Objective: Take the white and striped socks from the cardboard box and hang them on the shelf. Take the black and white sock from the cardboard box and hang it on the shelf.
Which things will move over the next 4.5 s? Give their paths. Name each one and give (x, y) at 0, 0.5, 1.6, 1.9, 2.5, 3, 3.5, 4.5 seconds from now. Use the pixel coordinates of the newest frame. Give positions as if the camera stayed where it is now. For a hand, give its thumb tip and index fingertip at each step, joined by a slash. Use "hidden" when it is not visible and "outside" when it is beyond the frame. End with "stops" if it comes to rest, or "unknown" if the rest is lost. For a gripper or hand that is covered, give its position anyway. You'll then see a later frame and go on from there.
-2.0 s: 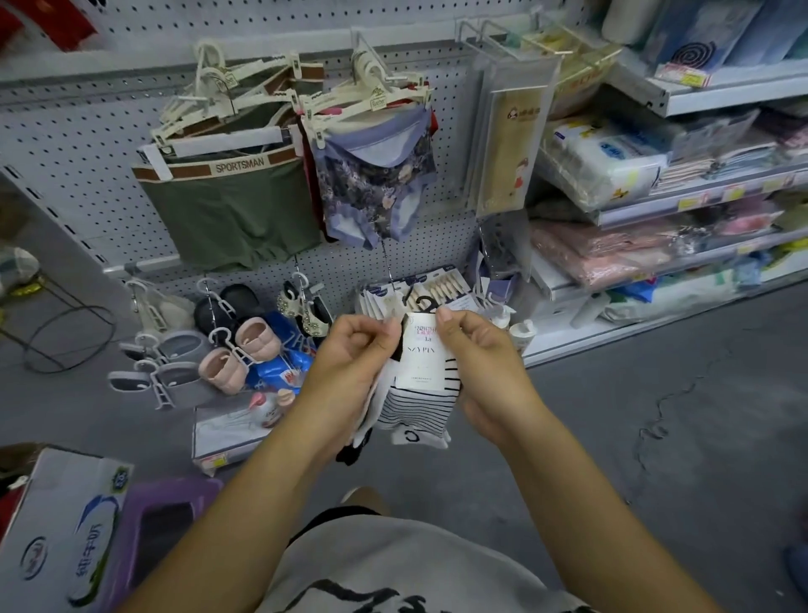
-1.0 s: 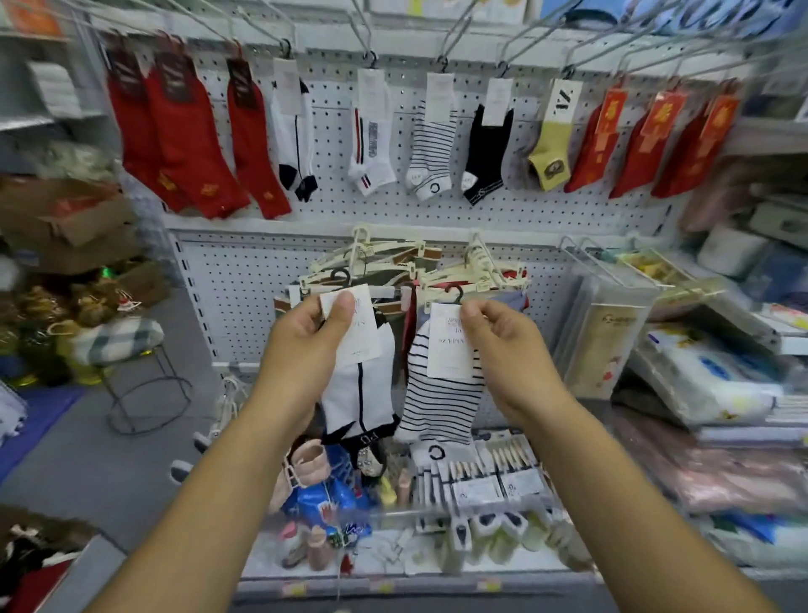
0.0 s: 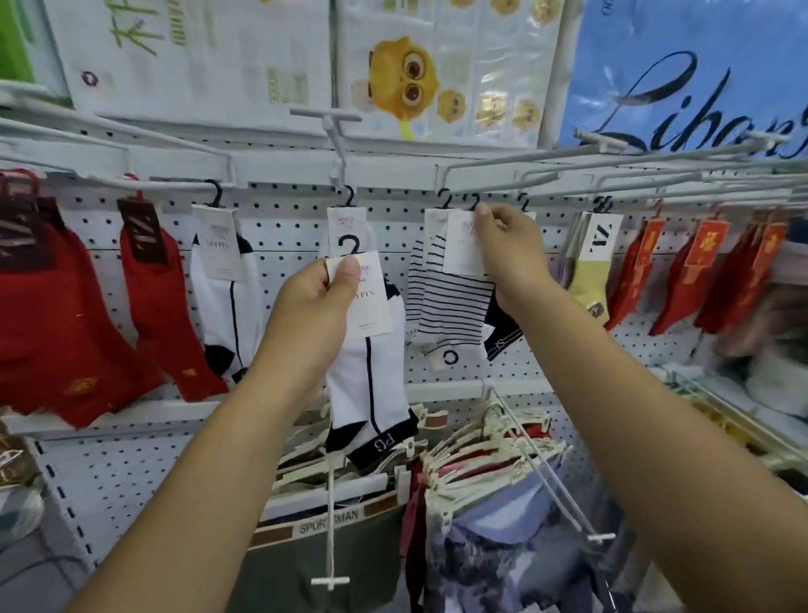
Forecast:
white socks with thin black horizontal stripes: (457, 284) (435, 285) (445, 286) (445, 286) (445, 286) (445, 286) hidden hidden
white socks with black line and cuff: (367, 360) (382, 350) (227, 306) (216, 302) (223, 298) (194, 330) hidden hidden
left hand: (351, 260)/(373, 277) (361, 253)/(381, 273) (174, 198)/(161, 173) (165, 197)/(164, 181) (161, 234)/(159, 205) (106, 589)/(93, 507) unknown
right hand: (484, 203)/(472, 209) (459, 204)/(452, 216) (244, 231)/(251, 244) (234, 232)/(240, 224) (257, 259)/(276, 246) (222, 532)/(229, 448) outside unknown

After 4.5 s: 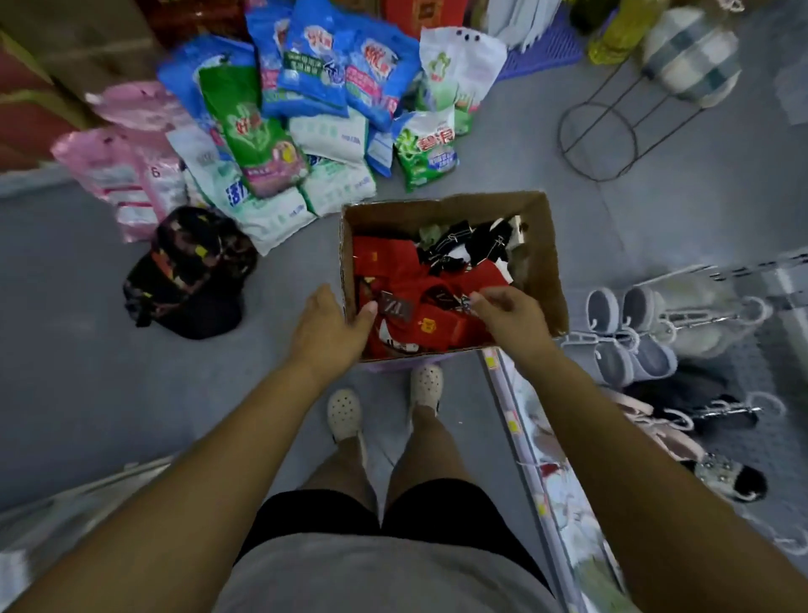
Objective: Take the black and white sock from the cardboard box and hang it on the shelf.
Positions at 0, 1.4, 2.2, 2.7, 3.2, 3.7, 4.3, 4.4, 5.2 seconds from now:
black socks with white heel: (457, 246) (457, 246) (416, 271) (456, 297) (422, 304) (465, 501) outside outside outside
white socks with black line and cuff: hidden (488, 281) (500, 337) (477, 297) (453, 327) (489, 471) outside outside outside
left hand: (376, 304)/(329, 286) (402, 266)/(411, 301) (396, 271)/(388, 263) (434, 246)/(453, 260) (450, 320)/(449, 296) (462, 404)/(483, 407) outside outside outside
right hand: (471, 297)/(476, 300) (483, 273)/(471, 275) (498, 331)/(498, 331) (502, 332)/(503, 310) (491, 299)/(483, 292) (543, 472)/(536, 464) outside outside outside

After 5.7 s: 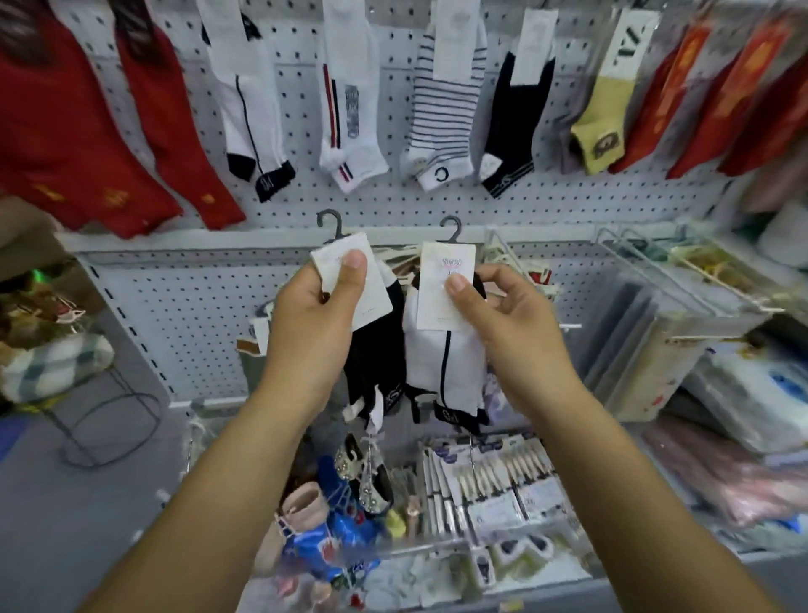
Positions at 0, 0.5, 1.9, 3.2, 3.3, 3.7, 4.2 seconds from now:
black socks with white heel: (371, 335) (329, 251) (247, 109) (245, 77) stops
white socks with black line and cuff: (446, 339) (401, 233) (379, 168) (438, 181) (448, 177) (443, 154) (407, 184)
left hand: (359, 252)/(376, 261) (291, 154)/(320, 160) outside/(234, 8) (340, 81)/(312, 88) (357, 66)/(329, 69) outside (331, 99)/(337, 112)
right hand: (448, 270)/(453, 278) (396, 145)/(397, 160) (350, 57)/(351, 79) (434, 103)/(438, 98) (442, 97)/(447, 93) (445, 80)/(442, 72) (404, 102)/(390, 111)

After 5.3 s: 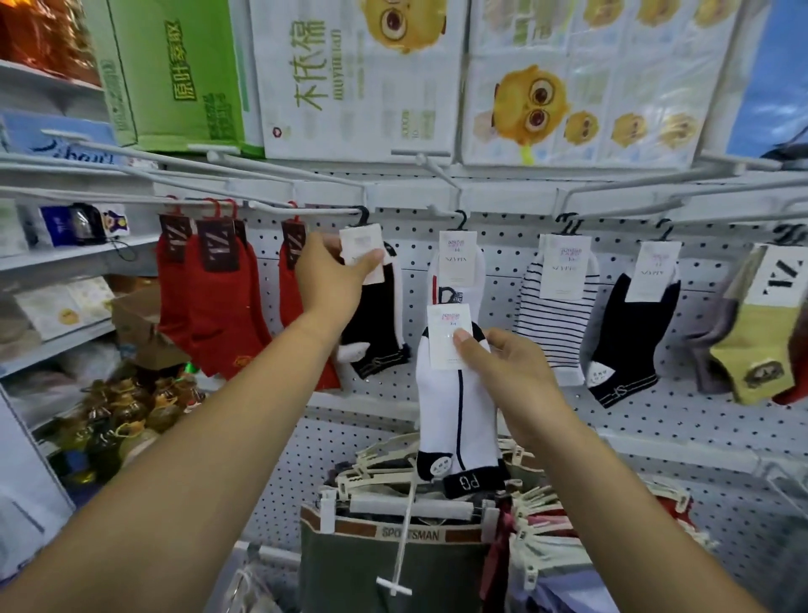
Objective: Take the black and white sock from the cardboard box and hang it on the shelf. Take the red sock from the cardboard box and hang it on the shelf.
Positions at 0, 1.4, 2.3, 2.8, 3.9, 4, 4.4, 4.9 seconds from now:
black socks with white heel: (372, 303) (299, 385) (564, 419) (684, 347) (637, 313) (637, 313) (637, 313) hidden
white socks with black line and cuff: (457, 398) (360, 306) (356, 302) (356, 302) (356, 302) (356, 302) (356, 302) hidden
left hand: (379, 250)/(347, 246) (284, 322)/(291, 320) (540, 323)/(554, 335) (630, 246)/(600, 226) (609, 342)/(592, 291) (592, 403)/(574, 344) outside/(272, 576) unknown
right hand: (459, 331)/(450, 336) (356, 254)/(369, 254) (585, 355)/(580, 364) (725, 277)/(733, 259) (685, 351)/(679, 314) (645, 410)/(635, 361) outside/(354, 570) outside

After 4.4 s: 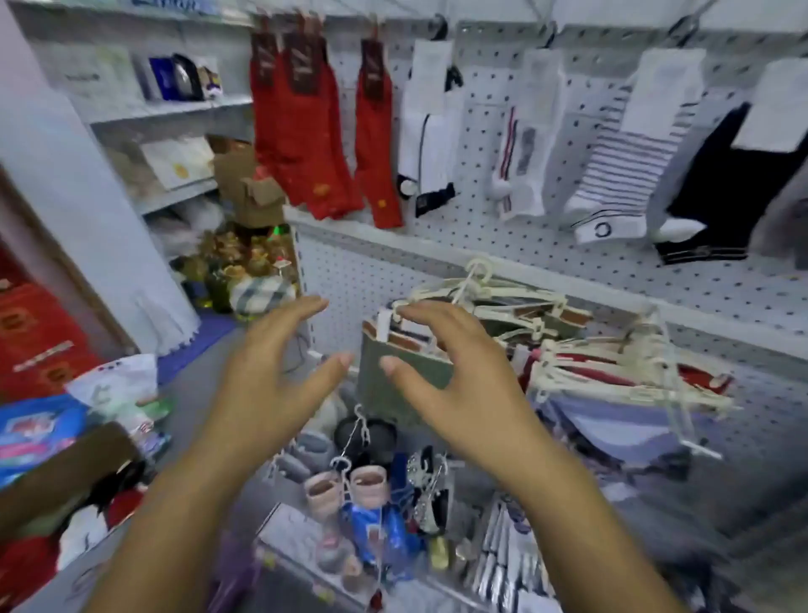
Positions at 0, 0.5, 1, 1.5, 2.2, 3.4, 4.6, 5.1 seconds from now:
red socks with red and gold label: hidden (109, 516) (109, 516) (93, 510) (45, 523) outside outside outside
red socks with brown label: hidden (7, 578) (7, 578) (7, 578) (7, 578) outside outside (102, 542)
left hand: (351, 356)/(335, 303) outside outside outside outside outside outside outside
right hand: (386, 359)/(393, 307) (7, 599)/(52, 547) (23, 573)/(39, 551) (88, 521)/(108, 507) (44, 512)/(53, 506) outside (1, 432)/outside (120, 496)/(103, 498)

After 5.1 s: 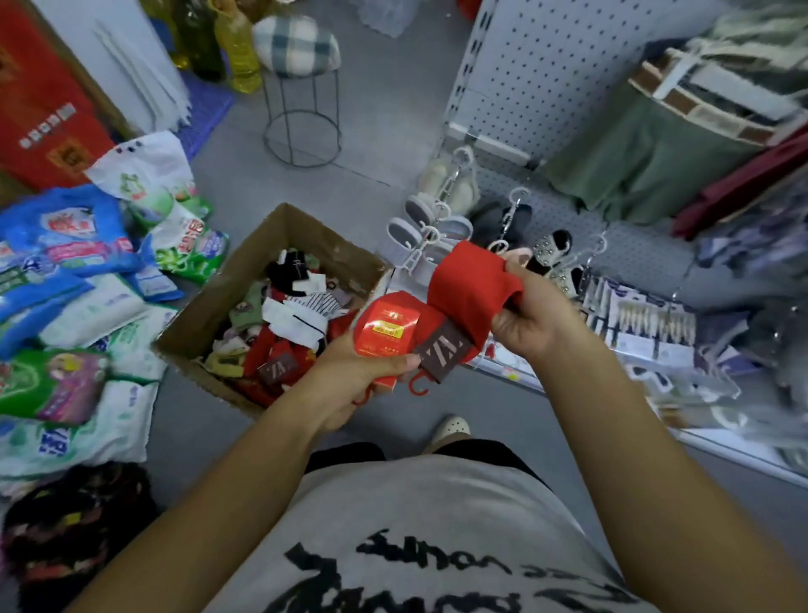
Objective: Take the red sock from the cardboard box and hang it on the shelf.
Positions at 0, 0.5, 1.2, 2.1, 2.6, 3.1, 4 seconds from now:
red socks with red and gold label: (386, 331) (512, 333) outside outside outside outside outside
red socks with brown label: (465, 301) (558, 367) outside outside outside outside outside
left hand: (425, 366)/(403, 343) (541, 376)/(515, 346) outside/(793, 465) outside outside outside outside
right hand: (504, 256)/(483, 259) (629, 396)/(603, 391) outside outside outside outside outside

